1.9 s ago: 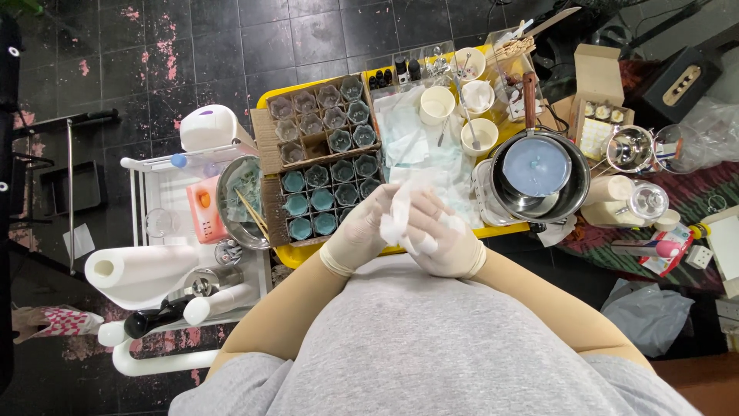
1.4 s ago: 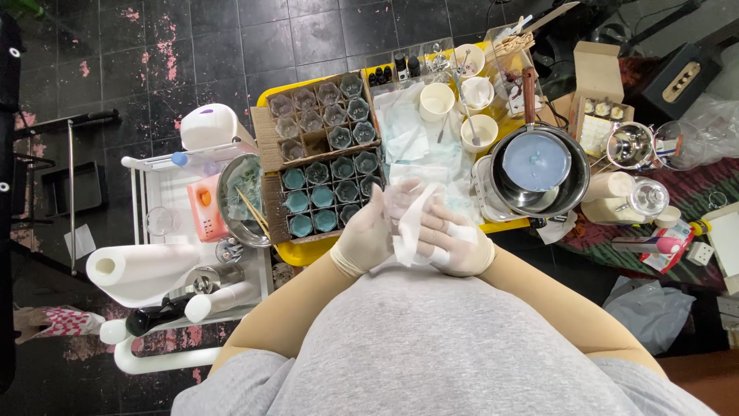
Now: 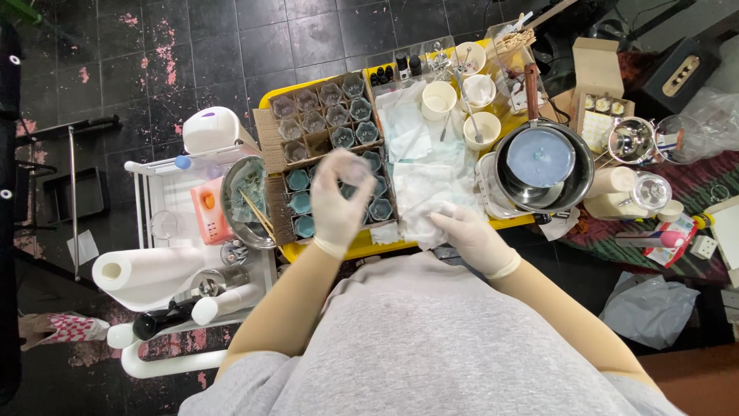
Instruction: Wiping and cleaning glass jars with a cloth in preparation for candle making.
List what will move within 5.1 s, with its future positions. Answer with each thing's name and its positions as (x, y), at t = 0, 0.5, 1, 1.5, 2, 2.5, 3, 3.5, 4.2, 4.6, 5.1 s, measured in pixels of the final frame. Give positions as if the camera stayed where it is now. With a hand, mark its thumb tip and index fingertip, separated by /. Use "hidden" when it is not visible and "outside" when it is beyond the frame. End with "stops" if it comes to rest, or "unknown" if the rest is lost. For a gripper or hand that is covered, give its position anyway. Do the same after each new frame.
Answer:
white wiping cloth: (430, 224) (440, 233) (436, 239) (441, 235) (444, 229) (444, 205) (453, 208) (448, 261) (447, 246) (452, 242) (461, 253)
pinkish faceted glass jar: (353, 171) (315, 141) hidden hidden hidden (323, 154) stops
bluish faceted glass jar: (343, 138) (343, 138) (343, 138) (346, 150) (349, 162) (413, 221) (420, 224) (424, 208) stops
left hand: (373, 180)/(350, 154) (334, 148)/(297, 124) (349, 150)/(323, 137) (337, 144)/(329, 140) (353, 173)/(338, 162) (416, 249)/(409, 204) (438, 237)/(419, 201) (436, 224)/(424, 184) (444, 224)/(431, 180) (444, 228)/(431, 184) (444, 233)/(436, 185)
right hand: (435, 213)/(417, 215) (455, 220)/(433, 221) (450, 224)/(430, 226) (457, 222)/(435, 224) (455, 220)/(433, 216) (440, 226)/(419, 201) (442, 217)/(426, 202) (449, 248)/(439, 194) (455, 237)/(450, 188) (459, 233)/(443, 193) (461, 239)/(445, 203)

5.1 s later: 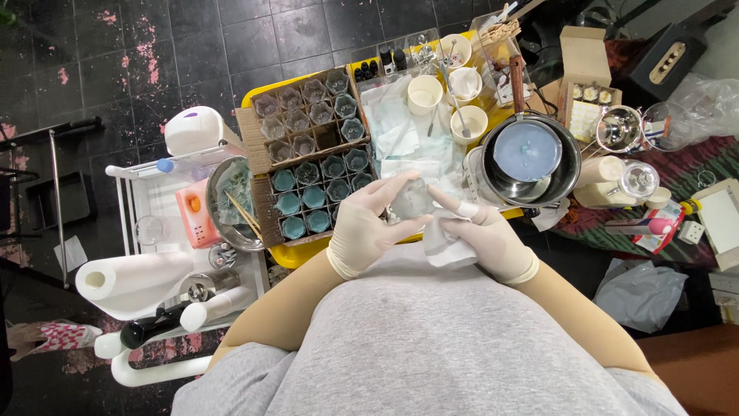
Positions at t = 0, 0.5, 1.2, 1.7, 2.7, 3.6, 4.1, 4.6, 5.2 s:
white wiping cloth: (446, 243) (462, 232) (530, 237) (510, 226) (465, 202) (445, 216) (459, 219) (439, 187) (413, 196)
bluish faceted glass jar: (411, 200) (418, 203) (429, 220) (424, 221) (426, 217) (417, 217) (435, 227) (397, 196) (394, 189)
left hand: (426, 222)/(416, 174) (432, 226)/(427, 182) (438, 235)/(436, 203) (435, 234)/(432, 202) (432, 239)/(435, 201) (425, 240)/(421, 195) (437, 256)/(435, 210) (410, 221)/(396, 186) (388, 187)/(407, 168)
right hand: (445, 228)/(429, 193) (476, 223)/(463, 185) (537, 232)/(546, 173) (554, 220)/(545, 179) (477, 203)/(462, 186) (445, 216)/(425, 213) (459, 185)/(415, 204) (455, 176)/(432, 183) (417, 223)/(409, 210)

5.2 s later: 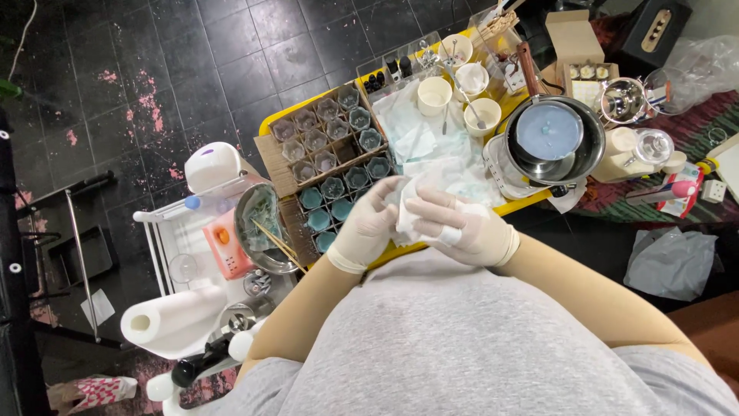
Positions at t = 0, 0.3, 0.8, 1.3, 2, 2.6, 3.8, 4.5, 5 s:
white wiping cloth: (418, 208) (423, 187) (424, 194) (416, 173) (417, 196) (433, 200) (443, 206) (415, 204) (424, 194)
bluish faceted glass jar: (398, 205) (403, 209) (429, 227) (406, 182) (394, 189) (319, 154) hidden (308, 159) (308, 159)
bluish faceted glass jar: (369, 140) (369, 140) (369, 140) (369, 140) (369, 140) (369, 140) hidden (382, 199) (403, 205)
left hand: (392, 204)/(408, 181) (419, 229)/(404, 190) (453, 236)/(426, 206) (393, 197)/(395, 173) (408, 204)/(390, 172) (337, 154)/(312, 148) (360, 147)/(337, 143) (398, 217)/(378, 177) (417, 222)/(400, 178)
right hand: (427, 234)/(417, 223) (438, 193)/(420, 179) (426, 178)/(404, 201) (430, 188)/(412, 167) (431, 177)/(404, 168) (444, 190)/(424, 172) (456, 198)/(432, 185) (406, 175)/(374, 175) (409, 193)/(389, 190)

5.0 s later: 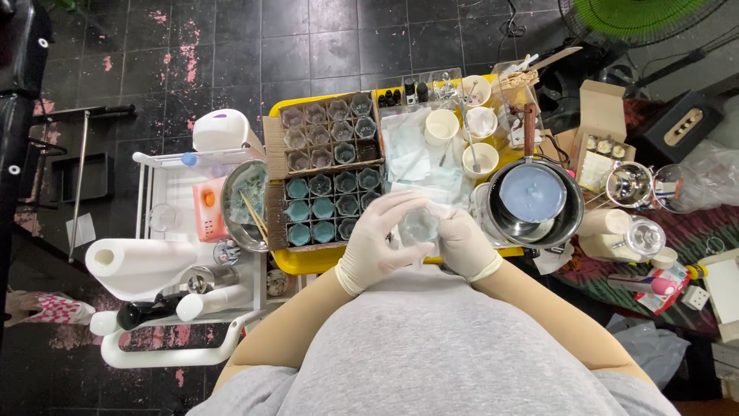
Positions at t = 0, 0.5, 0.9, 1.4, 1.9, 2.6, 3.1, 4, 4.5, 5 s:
white wiping cloth: (440, 222) (445, 203) (427, 238) (443, 236) (432, 242) (425, 228) (426, 222) (434, 245) (438, 235) (440, 239)
bluish faceted glass jar: (419, 226) (414, 200) (401, 205) (413, 233) (411, 246) (408, 243) (355, 182) (367, 146) stops
left hand: (427, 247)/(425, 202) (427, 224)/(408, 180) (396, 217)/(408, 193) (422, 246)/(423, 220) (410, 255)/(415, 227) (402, 256)/(409, 227) (366, 193)/(356, 170) (381, 165)/(360, 150) (383, 184)/(358, 171) (374, 186)/(353, 173)
right hand: (427, 217)/(408, 208) (431, 237)/(422, 211) (422, 259)/(415, 234) (436, 251)/(430, 223) (434, 237)/(413, 219) (429, 224)/(412, 213) (430, 218)/(412, 210) (441, 234)/(428, 227) (445, 236)/(429, 220) (451, 235)/(430, 219)

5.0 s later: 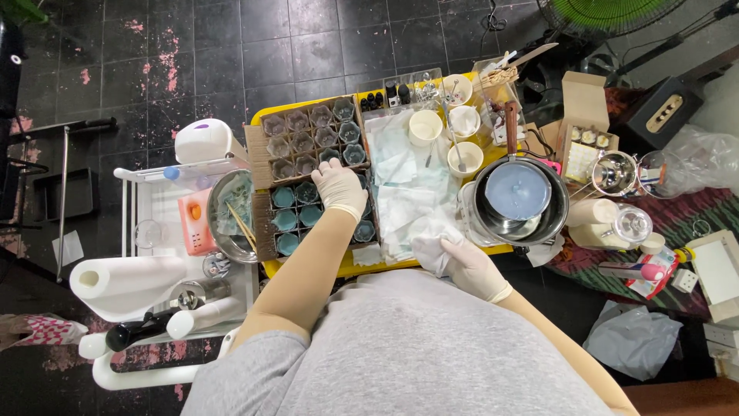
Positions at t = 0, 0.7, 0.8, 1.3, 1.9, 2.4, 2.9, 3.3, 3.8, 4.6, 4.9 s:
white wiping cloth: (433, 245) (428, 246) (427, 246) (437, 242) (423, 238) (430, 213) (439, 231) (455, 223) (437, 220) (414, 232) (431, 219)
bluish faceted glass jar: hidden (364, 195) (364, 204) (377, 214) (399, 230) (414, 238) (430, 240) (426, 230) (404, 230) (392, 234) (408, 249)
left hand: (365, 193)/(343, 181) (355, 195)/(368, 190) (352, 202)/(370, 193) (364, 218)/(379, 190) (415, 238)/(407, 212) (429, 258)/(418, 224) (437, 270)/(451, 244) (430, 252)/(425, 217) (414, 246)/(403, 211) (408, 251)/(368, 182) (413, 269)/(394, 198)
right hand: (444, 240)/(422, 225) (442, 235)/(418, 223) (439, 237)/(413, 223) (440, 237)/(419, 224) (425, 251)/(411, 226) (437, 223)/(424, 199) (447, 229)/(442, 229) (468, 205)/(454, 218) (434, 234)/(425, 218) (417, 244)/(402, 224) (445, 217)/(423, 211)

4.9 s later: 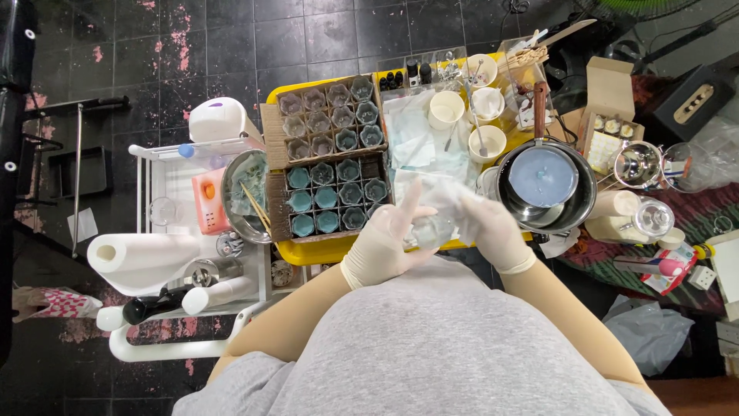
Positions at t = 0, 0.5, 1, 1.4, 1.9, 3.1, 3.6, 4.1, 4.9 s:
white wiping cloth: (450, 202) (451, 217) (463, 257) (460, 257) (452, 256) (533, 265) (541, 259) (552, 253) (418, 220)
bluish faceted glass jar: (430, 228) (436, 232) (423, 222) (435, 223) (437, 221) (444, 229) (446, 231) (446, 230) (404, 212)
left hand: (431, 252)/(415, 177) (442, 252)/(433, 190) (429, 244)/(426, 180) (433, 235)/(450, 186) (441, 238)/(453, 180) (451, 247)/(445, 173) (452, 249)/(445, 176) (447, 249)/(442, 178) (411, 226)/(395, 173)
right hand: (465, 200)/(442, 194) (443, 233)/(429, 211) (464, 247)/(439, 205) (463, 247)/(445, 209) (457, 249)/(445, 203) (543, 244)/(549, 191) (548, 250)/(555, 204) (563, 247)/(551, 203) (441, 236)/(421, 196)

